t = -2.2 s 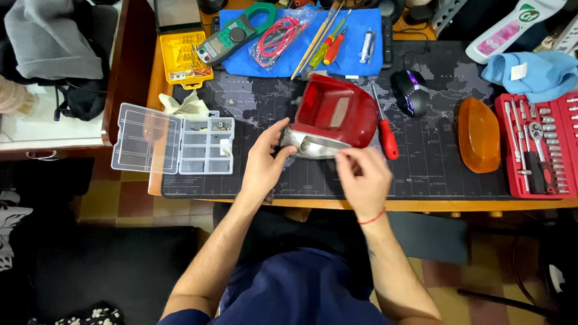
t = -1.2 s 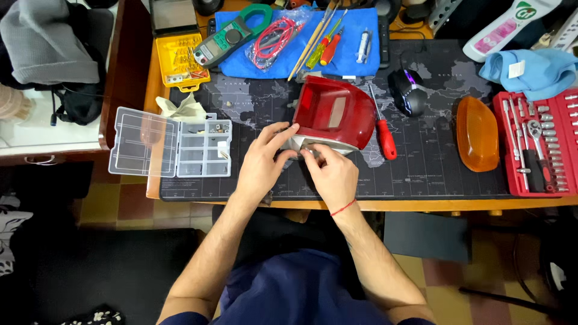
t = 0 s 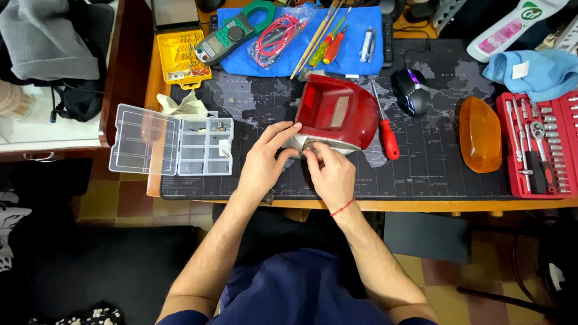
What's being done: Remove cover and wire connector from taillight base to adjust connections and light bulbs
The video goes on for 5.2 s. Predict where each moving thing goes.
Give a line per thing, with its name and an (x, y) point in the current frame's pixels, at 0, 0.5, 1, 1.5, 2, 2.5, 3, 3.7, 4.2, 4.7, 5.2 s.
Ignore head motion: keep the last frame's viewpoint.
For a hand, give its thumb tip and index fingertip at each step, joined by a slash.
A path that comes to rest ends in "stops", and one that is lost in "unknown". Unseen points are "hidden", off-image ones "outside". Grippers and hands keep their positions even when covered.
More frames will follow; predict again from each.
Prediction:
red taillight lens cover: (338, 111) (338, 111) (337, 110) (337, 108) (338, 108) (337, 108) (329, 108) (317, 119) (313, 121) (314, 123) (322, 125)
gray taillight base with bulbs and wiring: (318, 141) (318, 141) (318, 140) (318, 139) (319, 139) (318, 140) (309, 142) (292, 144) (288, 144) (289, 145) (291, 129)
left hand: (298, 149)/(301, 124) (298, 150)/(302, 124) (299, 150)/(301, 125) (300, 150)/(301, 124) (301, 150)/(300, 125) (300, 150)/(300, 124) (287, 147)/(280, 116) (280, 130)/(267, 103) (276, 124)/(268, 98) (277, 126)/(270, 98) (290, 140)/(278, 104)
right hand: (306, 151)/(310, 148) (306, 151)/(311, 147) (306, 154)/(309, 148) (308, 151)/(310, 149) (308, 149)/(312, 151) (306, 148)/(310, 150) (338, 146)/(336, 148) (322, 175)/(324, 117) (320, 171)/(311, 130) (313, 179)/(311, 134) (308, 162)/(332, 95)

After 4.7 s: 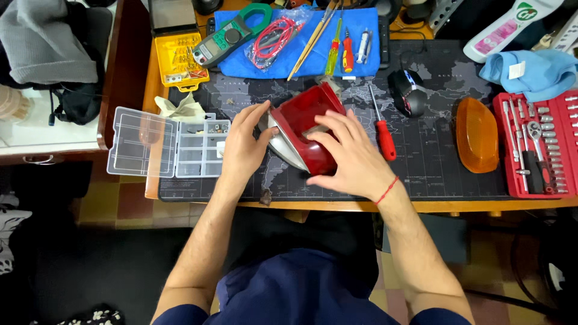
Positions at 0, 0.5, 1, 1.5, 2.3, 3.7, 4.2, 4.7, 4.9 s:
red taillight lens cover: (312, 125) (319, 127) (325, 130) (326, 132) (360, 124) (374, 128) (362, 116) (342, 96) (332, 92)
gray taillight base with bulbs and wiring: (286, 147) (287, 131) (308, 113) (309, 113) (294, 109) (290, 120) stops
left hand: (275, 128)/(267, 101) (287, 143)/(275, 107) (295, 144)/(290, 123) (292, 144)/(286, 123) (258, 127)/(239, 100) (353, 180)/(354, 157) (337, 160)/(336, 153) (324, 149)/(325, 141) (311, 142)/(310, 135)
right hand: (310, 181)/(308, 136) (305, 164)/(329, 97) (294, 157)/(334, 97) (298, 157)/(330, 100) (335, 158)/(389, 87) (358, 138)/(399, 89) (375, 163)/(405, 126) (384, 160)/(396, 144) (373, 156)/(384, 139)

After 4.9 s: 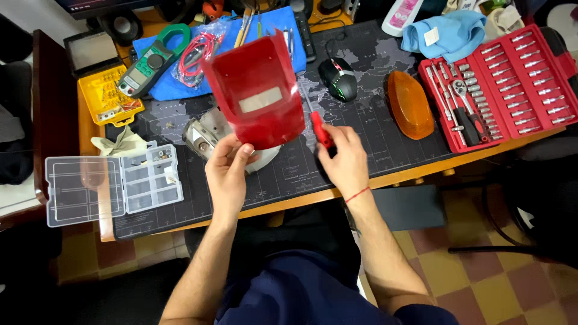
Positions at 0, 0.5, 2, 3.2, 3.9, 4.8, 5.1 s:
red taillight lens cover: (256, 93) (278, 107) (383, 114) (362, 105) (335, 118) (341, 111) (338, 103)
large red-handled screwdriver: (317, 122) hidden (299, 124) stops
left hand: (249, 146)/(248, 139) (265, 153)/(264, 148) (361, 150)/(360, 146) (314, 150)/(318, 141) (300, 149)/(305, 144) (291, 154)/(301, 152) (280, 163)/(289, 162)
right hand: (318, 145)/(323, 126) (318, 146)/(321, 126) (356, 152)/(380, 117) (339, 147)/(358, 104) (327, 164)/(338, 114) (340, 154)/(350, 107) (341, 145)/(347, 98)

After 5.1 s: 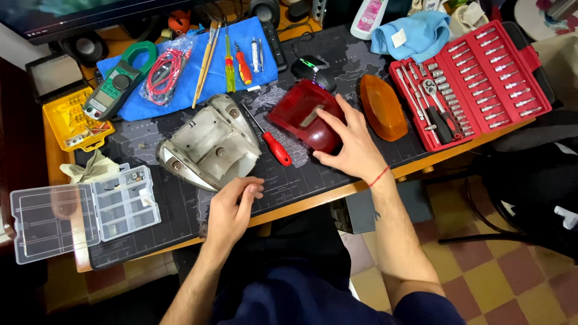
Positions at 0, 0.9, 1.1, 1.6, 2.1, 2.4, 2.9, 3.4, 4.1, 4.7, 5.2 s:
red taillight lens cover: (307, 117) (319, 104) (327, 112) (337, 106) stops
gray taillight base with bulbs and wiring: (210, 144) (210, 144) (210, 144) (210, 144) (210, 144) (210, 144) (219, 153) (220, 149) (228, 153) (233, 151) (234, 150)
black computer mouse with lights: (312, 71) (336, 58) stops
left hand: (252, 183)/(262, 181) (258, 187)/(268, 186) (258, 187)/(269, 185) (256, 187)/(267, 186) (237, 191)/(249, 188) (181, 175)/(167, 163) (193, 176)/(168, 154) (199, 175)/(179, 158) (211, 183)/(180, 158) (240, 186)/(188, 148) (240, 185)/(187, 148)
right hand: (315, 157)/(317, 111) (310, 142)/(327, 100) (314, 148)/(336, 111) (320, 137)/(347, 104) (323, 144)/(347, 115) (294, 171)/(289, 165) (260, 170)/(255, 152) (249, 177)/(249, 159) (260, 151)/(258, 139) (232, 166)/(242, 157) (235, 166)/(241, 157)

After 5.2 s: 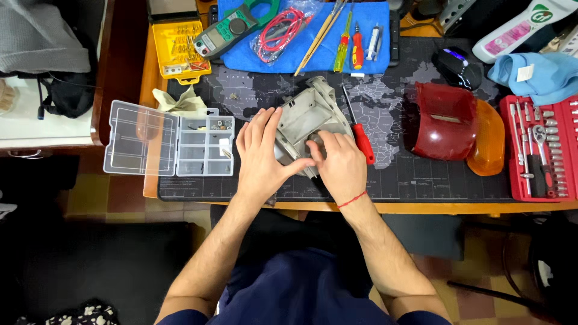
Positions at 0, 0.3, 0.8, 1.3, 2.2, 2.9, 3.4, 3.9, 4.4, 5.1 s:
gray taillight base with bulbs and wiring: (310, 127) (310, 127) (310, 127) (308, 128) (312, 128) (312, 126) (325, 118) (329, 120) (327, 126) (325, 132)
left hand: (318, 164)/(280, 110) (318, 165)/(279, 110) (317, 164)/(279, 109) (314, 162)/(277, 109) (308, 165)/(259, 108) (282, 166)/(275, 153) (317, 180)/(318, 169) (342, 195)/(342, 177) (288, 146)/(290, 134) (277, 144)/(271, 124)
right hand: (311, 143)/(320, 137) (310, 143)/(320, 137) (310, 142)/(320, 137) (335, 138)/(343, 130) (348, 143)/(355, 134) (354, 132)/(359, 119) (329, 165)/(327, 157) (347, 150)/(342, 153) (363, 141)/(359, 144) (361, 145)/(353, 141)

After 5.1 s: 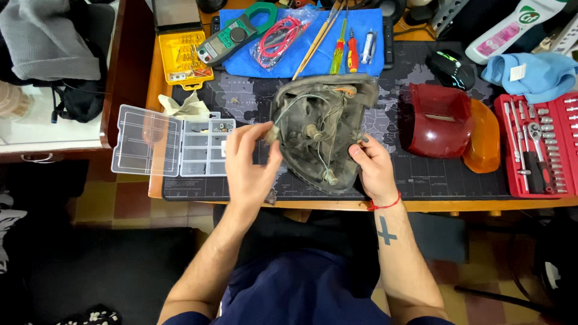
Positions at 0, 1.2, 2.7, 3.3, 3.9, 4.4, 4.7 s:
gray taillight base with bulbs and wiring: (323, 132) (324, 129) (318, 143) (308, 124) (308, 124) (314, 124) (314, 123)
left hand: (275, 142)/(270, 123) (277, 139)/(267, 127) (265, 127)/(265, 117) (252, 131)/(249, 125) (250, 135)/(248, 128) (262, 143)/(260, 135) (263, 143)/(259, 136)
right hand: (359, 145)/(352, 141) (361, 145)/(356, 147) (351, 142)/(347, 144) (361, 144)/(363, 124) (348, 154)/(362, 129) (363, 143)/(371, 123) (362, 143)/(370, 121)

